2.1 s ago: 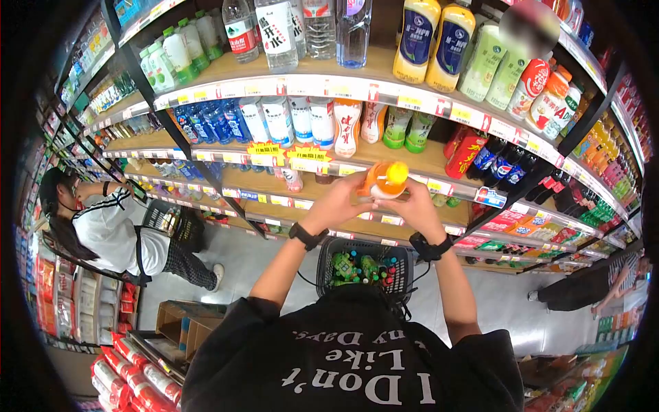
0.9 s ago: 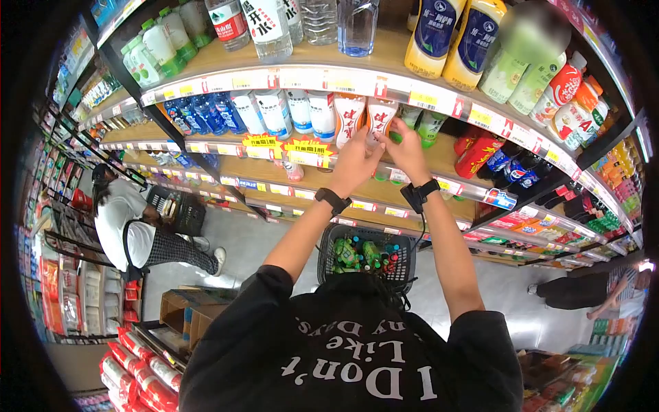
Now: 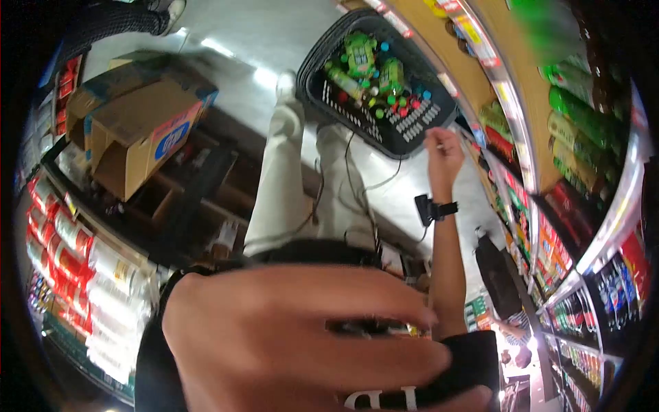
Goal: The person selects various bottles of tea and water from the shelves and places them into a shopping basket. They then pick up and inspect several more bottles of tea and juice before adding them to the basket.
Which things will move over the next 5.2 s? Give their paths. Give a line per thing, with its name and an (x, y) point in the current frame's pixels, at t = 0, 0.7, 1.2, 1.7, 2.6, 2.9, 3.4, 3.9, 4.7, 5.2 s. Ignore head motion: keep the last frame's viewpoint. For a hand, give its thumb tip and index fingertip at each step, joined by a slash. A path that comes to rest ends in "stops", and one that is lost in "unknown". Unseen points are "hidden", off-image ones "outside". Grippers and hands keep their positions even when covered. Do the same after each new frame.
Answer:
large green tea bottle: (359, 54) (359, 54) (368, 83) (454, 397) (409, 215) (325, 129) (266, 54) outside hidden hidden
left hand: (393, 395)/(433, 391) (261, 118)/(264, 120) (280, 124)/(280, 113) (414, 364)/(442, 320) (372, 197)/(390, 158) (325, 143)/(324, 105) (276, 81)/(273, 54) outside unknown
right hand: (426, 133)/(431, 130) (360, 81)/(368, 80) (372, 99)/(388, 99) (539, 357)/(531, 342) (390, 226)/(421, 181) (328, 151)/(347, 114) (275, 75)/(290, 51) outside outside outside

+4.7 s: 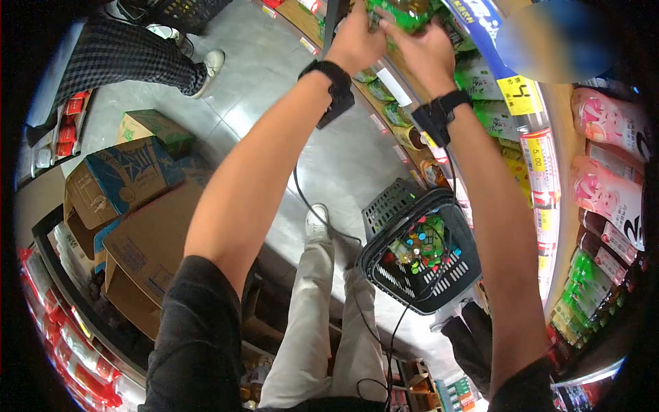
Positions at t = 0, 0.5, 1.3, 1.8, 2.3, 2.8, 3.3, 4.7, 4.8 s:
large green tea bottle: (404, 11) hidden hidden hidden (403, 25) (403, 25) (403, 25) hidden hidden
large green tea bottle: (432, 232) (432, 232) (434, 240) (449, 293) (412, 258) (444, 82) (439, 40) hidden hidden
slim tea bottle with lime-green cap: (405, 254) (405, 254) (405, 254) (405, 254) (405, 254) (405, 254) (405, 254) (413, 261) (420, 270)
left hand: (386, 28)/outside (370, 113)/(368, 92) (388, 313)/(389, 304) (392, 315)/(393, 296) (412, 293)/(415, 249) (432, 110)/(422, 63) (428, 66)/(417, 44) (384, 285)/(389, 280) (377, 294)/(380, 289)
right hand: (387, 28)/(406, 24) (435, 157)/(438, 153) (433, 256)/(431, 258) (452, 313)/(458, 316) (422, 290)/(453, 254) (438, 109)/(467, 85) (430, 59)/(442, 51) (418, 276)/(425, 272) (422, 281)/(429, 278)

